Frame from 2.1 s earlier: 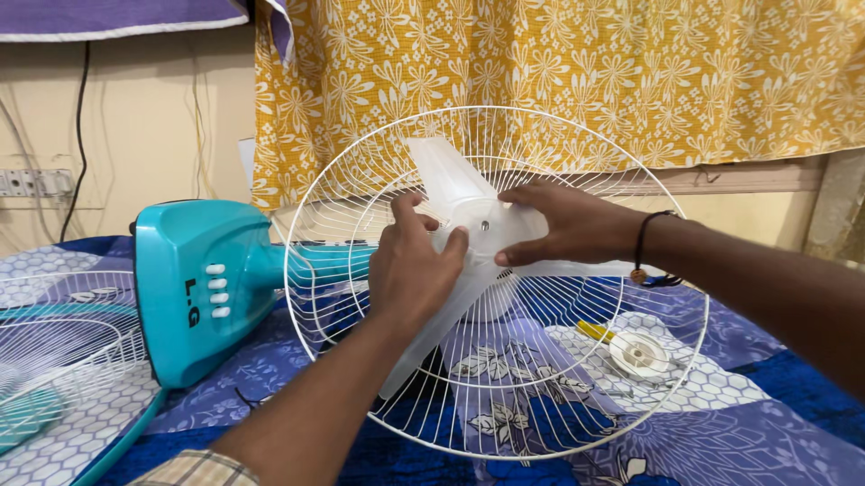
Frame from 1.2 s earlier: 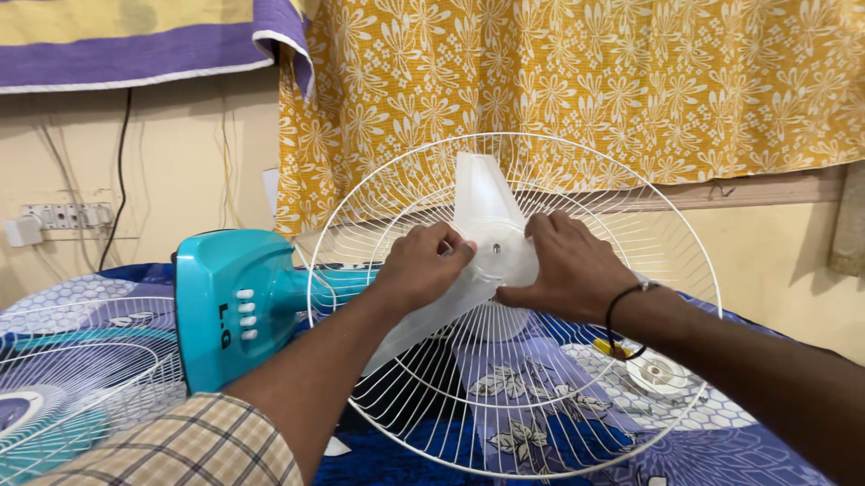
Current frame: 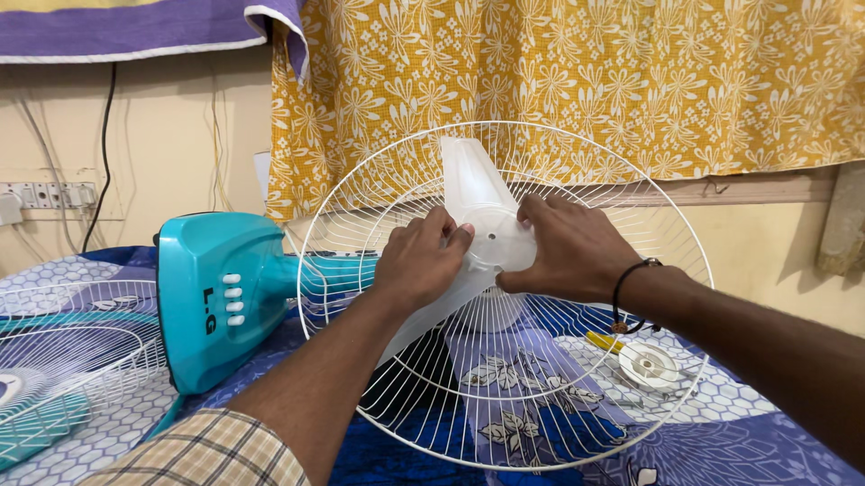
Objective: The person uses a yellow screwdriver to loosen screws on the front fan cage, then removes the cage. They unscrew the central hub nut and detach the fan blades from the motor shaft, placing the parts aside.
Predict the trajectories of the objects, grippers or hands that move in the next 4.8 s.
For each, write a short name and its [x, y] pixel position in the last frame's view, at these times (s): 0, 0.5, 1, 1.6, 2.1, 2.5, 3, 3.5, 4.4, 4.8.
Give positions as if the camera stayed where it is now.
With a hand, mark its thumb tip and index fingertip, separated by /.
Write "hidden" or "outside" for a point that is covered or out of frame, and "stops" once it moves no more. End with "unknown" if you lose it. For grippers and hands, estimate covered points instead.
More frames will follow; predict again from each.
left hand: [470, 228]/[448, 241] [493, 242]/[455, 233] [491, 234]/[469, 247] [487, 233]/[475, 238] [510, 312]/[498, 320] [496, 288]/[475, 261] [491, 263]/[460, 238] [487, 260]/[460, 248] [507, 272]/[473, 240] [507, 269]/[479, 244]
right hand: [506, 284]/[531, 224] [503, 283]/[532, 223] [495, 290]/[527, 227] [501, 277]/[533, 219] [493, 264]/[528, 208] [490, 269]/[531, 217] [487, 269]/[538, 219] [487, 269]/[537, 219] [496, 264]/[542, 220] [494, 266]/[538, 210]

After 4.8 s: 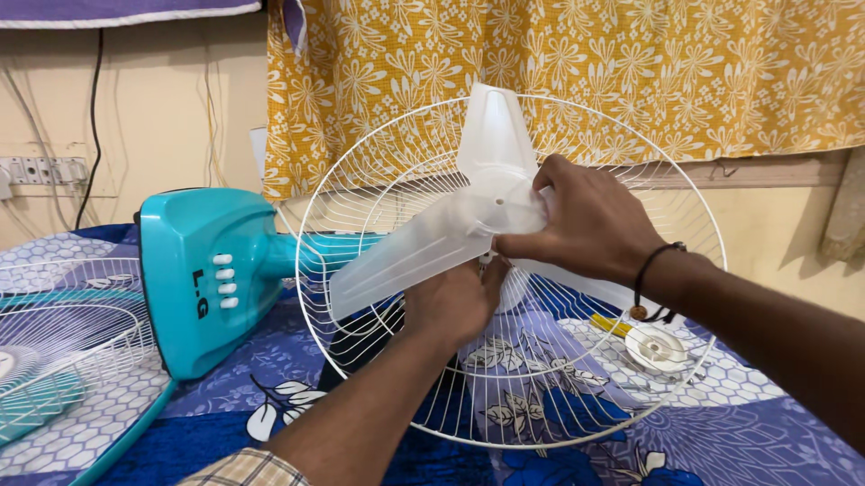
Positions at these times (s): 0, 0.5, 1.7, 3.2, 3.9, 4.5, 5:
translucent white three-blade fan propeller: [499, 205] [524, 83] [519, 198] [452, 219] [235, 228] outside outside
left hand: [513, 252]/[485, 227] [503, 247]/[488, 215] [493, 217]/[478, 213] [424, 285]/[381, 196] [201, 324]/[88, 208] outside outside
right hand: [501, 248]/[547, 191] [529, 139]/[588, 106] [531, 237]/[571, 205] [462, 264]/[503, 197] [266, 319]/[337, 177] outside/[28, 250] outside

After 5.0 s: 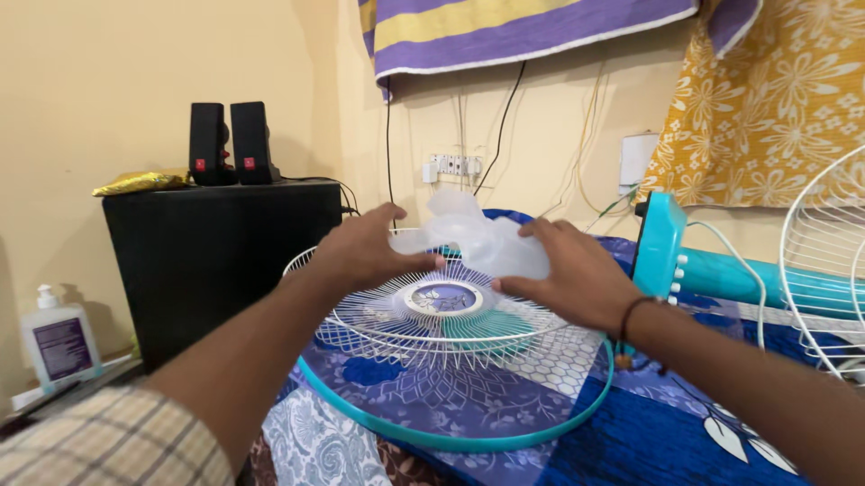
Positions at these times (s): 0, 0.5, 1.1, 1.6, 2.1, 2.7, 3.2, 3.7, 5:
translucent white three-blade fan propeller: [462, 235] [463, 280] [465, 289] stops
teal table fan with white rear cage: [804, 286] [804, 286] [804, 286] [804, 286] [804, 286] [804, 286] [804, 286] outside outside
left hand: [444, 272]/[397, 217] [437, 308]/[413, 271] [477, 283]/[456, 253] [669, 239]/[654, 195] outside outside [842, 343]/[814, 338] [810, 326]/[815, 340] [856, 334]/[834, 320]
right hand: [499, 287]/[527, 232] [490, 314]/[507, 268] [524, 281]/[524, 259] [696, 296]/[688, 289] outside unknown

